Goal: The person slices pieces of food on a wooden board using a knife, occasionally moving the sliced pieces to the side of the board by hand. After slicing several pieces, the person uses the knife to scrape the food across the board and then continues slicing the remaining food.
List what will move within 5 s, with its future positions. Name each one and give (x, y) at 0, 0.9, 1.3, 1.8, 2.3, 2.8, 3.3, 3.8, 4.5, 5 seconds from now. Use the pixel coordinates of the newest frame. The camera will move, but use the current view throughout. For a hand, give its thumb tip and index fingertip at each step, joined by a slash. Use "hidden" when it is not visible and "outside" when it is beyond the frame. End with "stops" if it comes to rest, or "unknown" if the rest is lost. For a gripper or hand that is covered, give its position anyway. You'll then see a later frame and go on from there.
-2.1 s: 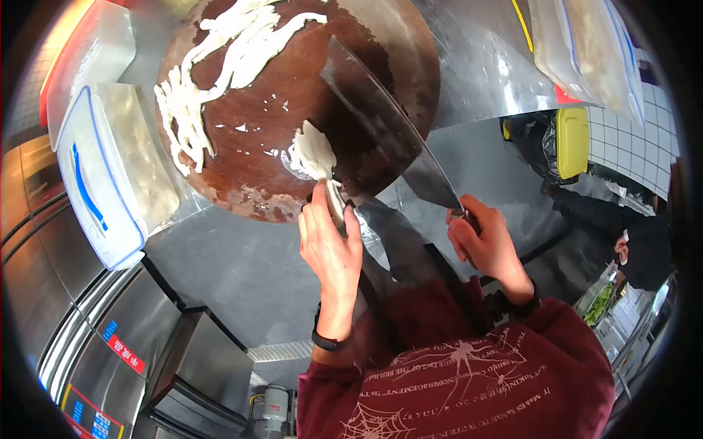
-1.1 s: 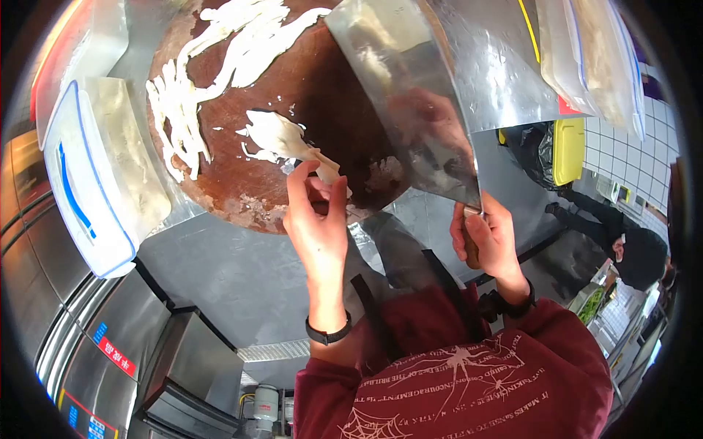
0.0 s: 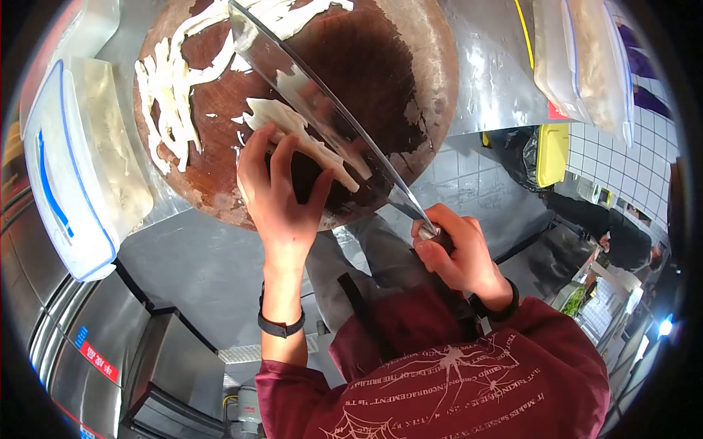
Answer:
steel cleaver: (321, 108) (292, 124) (290, 157) (302, 173) (326, 142) (313, 156) (302, 162) (326, 143) (297, 155) (295, 148)
left hand: (318, 173)/(292, 139) (318, 172)/(287, 140) (312, 177)/(282, 142) (316, 176)/(272, 141) (317, 172)/(284, 141) (319, 173)/(285, 141) (317, 179)/(286, 146) (318, 172)/(283, 145) (315, 175)/(287, 143) (311, 174)/(282, 138)
right hand: (414, 248)/(417, 228) (400, 251)/(402, 235) (390, 264)/(399, 244) (406, 274)/(414, 258) (414, 261)/(418, 243) (416, 268)/(421, 250) (414, 259)/(421, 242) (424, 257)/(431, 246) (390, 256)/(402, 239) (388, 253)/(400, 238)

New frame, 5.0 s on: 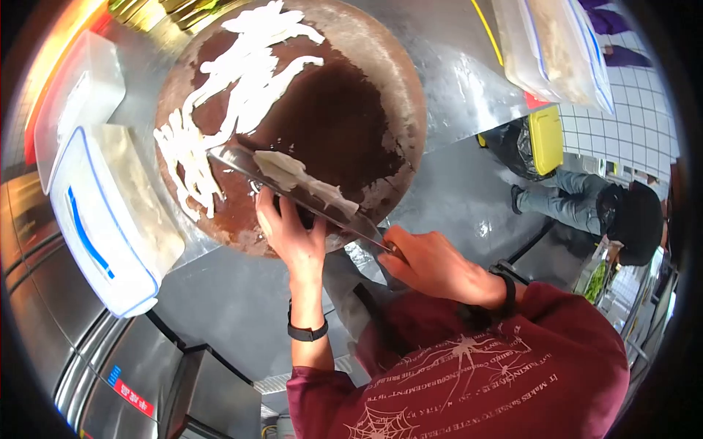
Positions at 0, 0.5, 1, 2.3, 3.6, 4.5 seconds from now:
steel cleaver: (297, 190) (296, 180) (289, 167) (346, 210) (461, 144) (448, 147)
white duck foot: (305, 181) (299, 175) (294, 178) (307, 187) (256, 169) hidden
left hand: (313, 207)/(286, 182) (318, 204)/(291, 185) (317, 204)/(292, 186) (313, 204)/(294, 190) (246, 196)/(237, 179) (271, 123)/(260, 98)
right hand: (381, 260)/(391, 248) (382, 253)/(387, 238) (375, 245)/(382, 233) (424, 261)/(430, 249) (490, 226)/(490, 237) (480, 232)/(479, 243)

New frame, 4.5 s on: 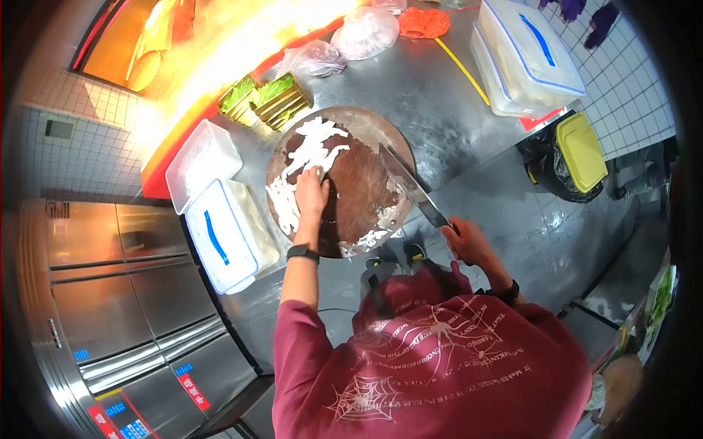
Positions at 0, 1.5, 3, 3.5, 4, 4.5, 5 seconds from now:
steel cleaver: (406, 179) (373, 201) (351, 192) (346, 185) (352, 184) (351, 181) (353, 188)
white duck foot: (321, 173) (354, 216) (347, 196) stops
left hand: (325, 182)/(317, 170) (350, 225)/(349, 218) (360, 208)/(347, 196) stops
right hand: (443, 228)/(450, 238) (415, 237)/(418, 232) (392, 228)/(397, 223) (388, 227)/(392, 220) (393, 227)/(396, 220) (388, 229)/(393, 222) (387, 238)/(390, 230)

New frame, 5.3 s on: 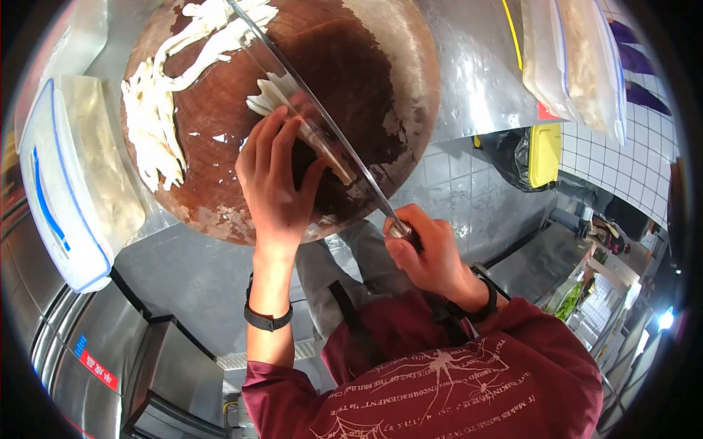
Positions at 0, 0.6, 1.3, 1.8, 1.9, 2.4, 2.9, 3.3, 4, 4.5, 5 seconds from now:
steel cleaver: (312, 108) (300, 109) (302, 122) (305, 125) (305, 126) (305, 128) (320, 137) (303, 135) (315, 140) (307, 124) (305, 121)
left hand: (316, 163)/(297, 120) (314, 163)/(295, 121) (314, 165)/(289, 124) (313, 164)/(285, 124) (312, 163)/(286, 124) (311, 163)/(285, 124) (314, 162)/(285, 123) (315, 163)/(286, 126) (312, 160)/(288, 122) (312, 156)/(287, 122) (307, 164)/(283, 125)
right hand: (382, 244)/(386, 223) (381, 247)/(386, 225) (389, 253)/(390, 240) (385, 255)/(392, 235) (385, 256)/(392, 235) (386, 257)/(392, 245) (388, 265)/(400, 249) (381, 257)/(390, 242) (383, 264)/(396, 251) (374, 253)/(389, 240) (364, 252)/(380, 236)

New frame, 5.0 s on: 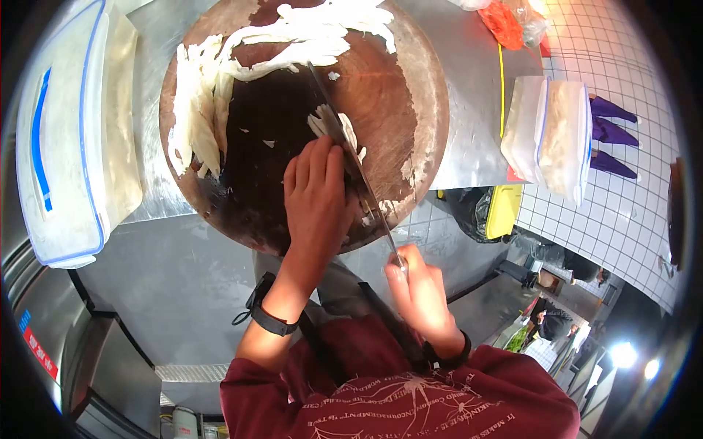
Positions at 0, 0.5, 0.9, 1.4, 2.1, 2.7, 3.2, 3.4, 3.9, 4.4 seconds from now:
steel cleaver: (349, 151) (339, 160) (346, 177) (356, 166) (354, 173) (353, 162) (350, 150) (353, 139) (379, 177) (402, 225)
white duck foot: (345, 148) (352, 158) (356, 158) (353, 154) (353, 155) (352, 150) (353, 148) (350, 145) (354, 163) (357, 167)
left hand: (341, 189)/(338, 150) (357, 183)/(348, 148) (350, 185)/(347, 147) (350, 181)/(343, 148) (341, 173)/(341, 149) (337, 161)/(340, 147) (342, 160)/(340, 146) (342, 155)/(340, 143) (337, 163)/(335, 157) (331, 163)/(332, 161)
right hand: (383, 268)/(394, 257) (383, 274)/(398, 264) (387, 281)/(399, 273) (396, 271)/(408, 266) (394, 278)/(404, 269) (394, 267)/(404, 260) (395, 261)/(403, 253) (395, 246)/(403, 239) (423, 268)/(424, 268) (440, 296)/(439, 290)

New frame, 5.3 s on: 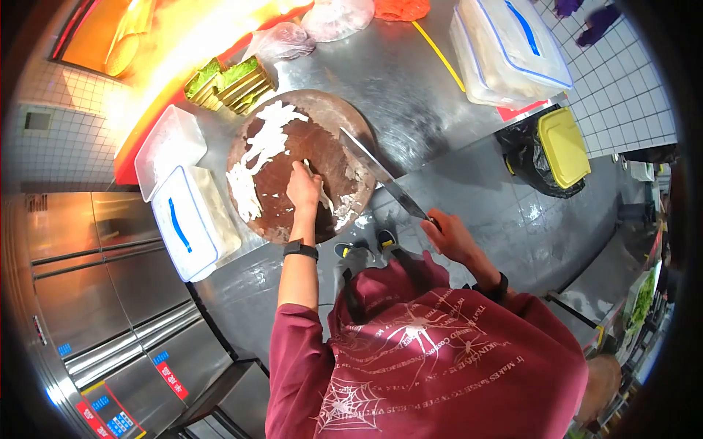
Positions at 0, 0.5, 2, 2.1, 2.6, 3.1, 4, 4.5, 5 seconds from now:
steel cleaver: (378, 171) (369, 167) (338, 188) (339, 188) (350, 181) (352, 181) (322, 198) (333, 176) (317, 168)
white duck foot: (315, 184) (250, 189) hidden hidden hidden hidden hidden hidden hidden
left hand: (317, 175)/(302, 170) (249, 186)/(241, 180) (304, 203)/(296, 197) (305, 200)/(299, 192) (303, 196)/(299, 188) (314, 192)/(300, 184) (299, 200)/(294, 189) (309, 215)/(299, 188) (311, 211)/(299, 188)
right hand: (423, 223)/(429, 227) (415, 215)/(422, 221) (380, 227)/(389, 230) (382, 228)/(391, 230) (388, 222)/(394, 229) (389, 224)/(394, 229) (365, 241)/(369, 236) (363, 225)/(368, 229) (336, 208)/(337, 216)

